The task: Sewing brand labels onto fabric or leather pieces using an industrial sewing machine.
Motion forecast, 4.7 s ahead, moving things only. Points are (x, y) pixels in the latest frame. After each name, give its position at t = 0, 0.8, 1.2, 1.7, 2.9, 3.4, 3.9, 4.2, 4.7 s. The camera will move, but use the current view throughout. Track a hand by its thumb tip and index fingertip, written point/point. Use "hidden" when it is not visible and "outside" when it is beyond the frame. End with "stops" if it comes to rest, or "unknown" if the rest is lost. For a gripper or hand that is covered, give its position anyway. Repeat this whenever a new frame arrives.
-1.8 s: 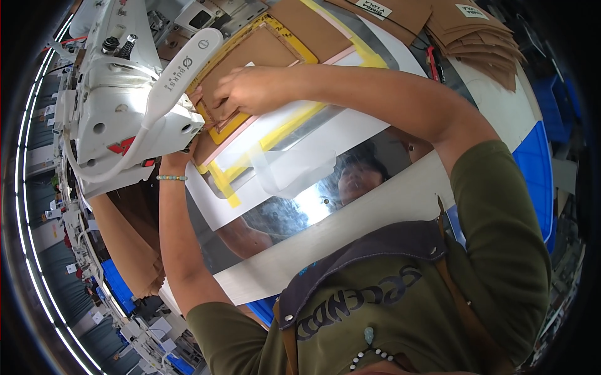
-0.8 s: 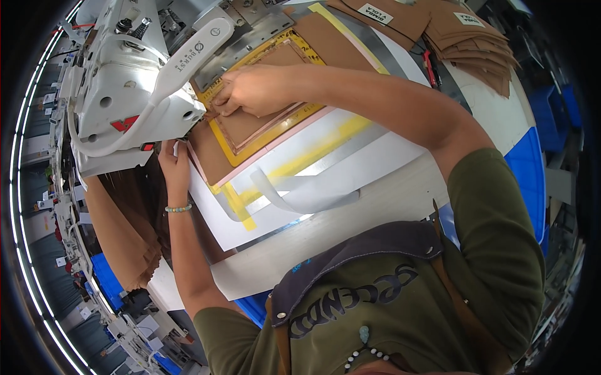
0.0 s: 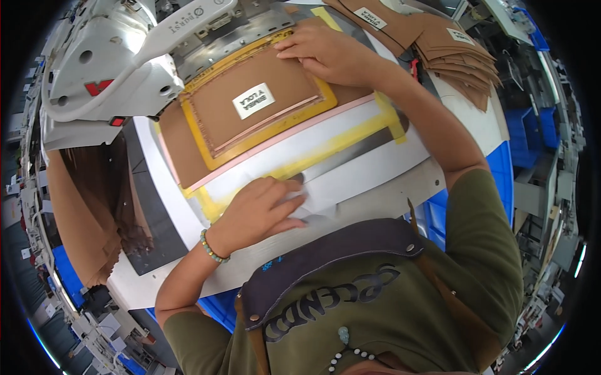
brown pocket piece with white brand label: (252, 99) (256, 98) (254, 99) (249, 102) (194, 134) (176, 147) (168, 145) stops
large brown fabric panel: (258, 101) (257, 102) (251, 102) (246, 105) (201, 131) (183, 144) (176, 143) stops
yellow sewing template frame: (255, 101) (255, 99) (254, 97) (249, 102) (200, 131) (183, 145) (176, 144) stops
left hand: (300, 223)/(308, 202) (293, 173)/(278, 159) (251, 124)/(230, 96) (242, 125)/(222, 98) (244, 129)/(224, 100) (223, 133)/(206, 110) (192, 157)/(190, 133) (211, 169)/(209, 135) (209, 170)/(206, 131)
right hand: (302, 60)/(281, 57) (308, 66)/(288, 56) (308, 70)/(288, 56) (303, 71)/(284, 58) (238, 102)/(233, 92) (229, 115)/(215, 105) (237, 139)/(220, 132) (243, 161)/(223, 154) (239, 161)/(223, 151)

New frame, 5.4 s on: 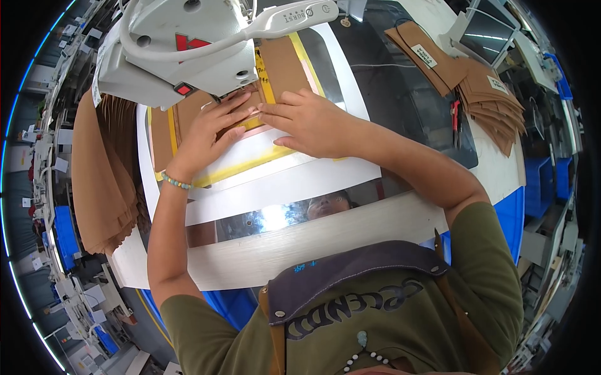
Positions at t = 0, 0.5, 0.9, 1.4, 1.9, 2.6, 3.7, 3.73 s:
brown pocket piece with white brand label: (214, 101) (218, 99) (213, 102) (221, 91) (276, 68) (208, 93) (223, 323) (223, 322)
large brown fabric panel: (225, 98) (235, 93) (232, 98) (228, 92) (276, 75) (197, 108) (206, 303) (207, 303)
yellow sewing template frame: (218, 96) (219, 86) (221, 91) (299, 64) stops
left hand: (242, 130)/(254, 109) (236, 109)/(242, 94) (164, 111)/(159, 110) (165, 107)/(151, 107) (204, 76)/(196, 73) (161, 122)/(155, 129) (199, 317)/(187, 318) (199, 309)/(187, 310)
right hand: (278, 143)/(264, 118) (284, 138)/(272, 116) (285, 149)/(277, 135) (281, 163)/(267, 155) (263, 170)/(248, 148) (299, 129)/(285, 123) (309, 133)/(296, 131) (309, 132)/(297, 130)

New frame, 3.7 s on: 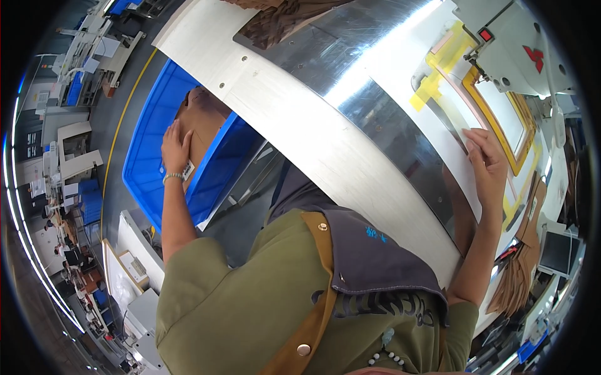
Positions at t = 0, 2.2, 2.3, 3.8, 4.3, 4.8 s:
left hand: (187, 131)/(176, 120) (448, 117)/(459, 83) (448, 116)/(458, 83) (444, 104)/(458, 79) outside outside
right hand: (469, 146)/(465, 134) (492, 114)/(484, 111) (498, 118)/(490, 115) (485, 90)/(476, 88) (523, 154)/(520, 139) (522, 153)/(518, 145)

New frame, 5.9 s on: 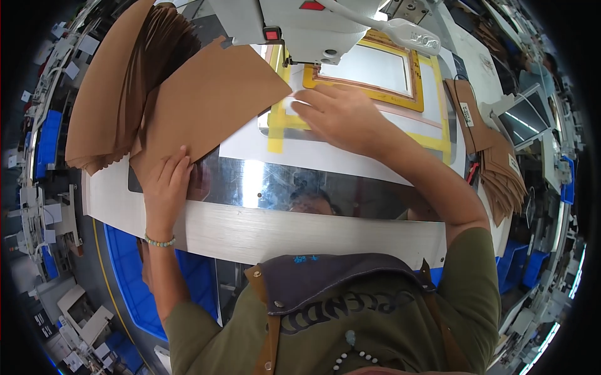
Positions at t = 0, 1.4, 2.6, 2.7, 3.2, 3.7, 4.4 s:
large brown fabric panel: (207, 105) (274, 73) (360, 70) (360, 70) (358, 68) (357, 68) (358, 73)
left hand: (186, 168)/(184, 159) (190, 110)/(195, 99) (267, 106)/(274, 84) (269, 108)/(273, 86) (259, 102)/(270, 81) (260, 104)/(270, 82) unknown
right hand: (313, 116)/(301, 108) (370, 113)/(370, 112) (442, 130)/(438, 117) (442, 132)/(439, 119) (438, 134)/(435, 121) (439, 136)/(439, 121) (436, 134)/(440, 126)

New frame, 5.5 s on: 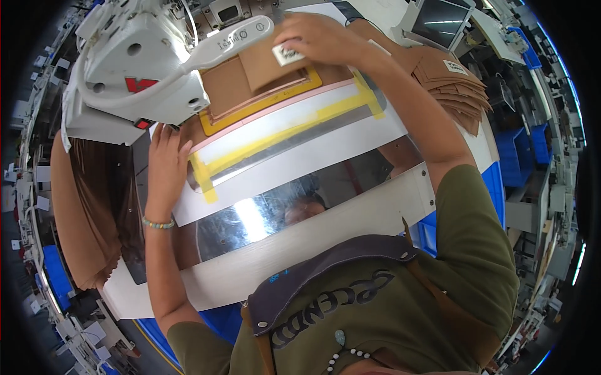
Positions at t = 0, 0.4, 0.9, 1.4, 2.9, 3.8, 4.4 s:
brown pocket piece with white brand label: (282, 56) (241, 80) (251, 80) (249, 79) (252, 78) (247, 76) (242, 89)
left hand: (186, 146)/(181, 128) (201, 115)/(206, 99) (208, 118)/(204, 104) (191, 115)/(191, 113) (179, 113)/(187, 99) (192, 99)/(193, 77) (167, 124)/(170, 110)
right hand: (285, 46)/(278, 43) (250, 77)/(241, 77) (239, 102)/(216, 111) (237, 100)/(216, 109) (235, 106)/(212, 117) (232, 104)/(212, 116) (227, 97)/(209, 101)

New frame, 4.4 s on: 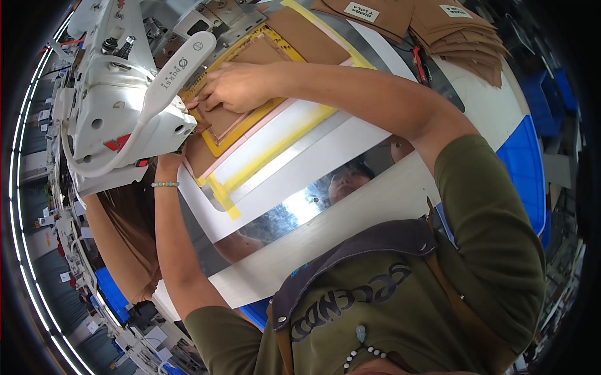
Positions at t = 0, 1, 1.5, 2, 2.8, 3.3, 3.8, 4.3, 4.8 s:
large brown fabric panel: (254, 86) (270, 116) (273, 116) (274, 115) (266, 116) (259, 121) (247, 130) (239, 132) (238, 131)
brown pocket piece with white brand label: (244, 86) (267, 117) (266, 117) (267, 118) (261, 117) (252, 120) (239, 128) (230, 135) (226, 134)
yellow sewing template frame: (246, 89) (271, 117) (270, 115) (270, 115) (264, 115) (256, 120) (244, 128) (234, 135) (232, 134)
left hand: (183, 137)/(182, 124) (202, 165)/(203, 153) (256, 149)/(256, 117) (259, 146)/(253, 115) (275, 132)/(264, 107) (286, 122)/(272, 97) (276, 119)/(265, 96) (246, 140)/(246, 118) (263, 150)/(258, 119)
right hand: (226, 102)/(210, 109) (278, 95)/(258, 99) (305, 87)/(286, 76) (307, 84)/(288, 73) (302, 91)/(284, 78) (294, 96)/(280, 83) (284, 106)/(269, 89) (309, 87)/(293, 77) (305, 145)/(283, 137)

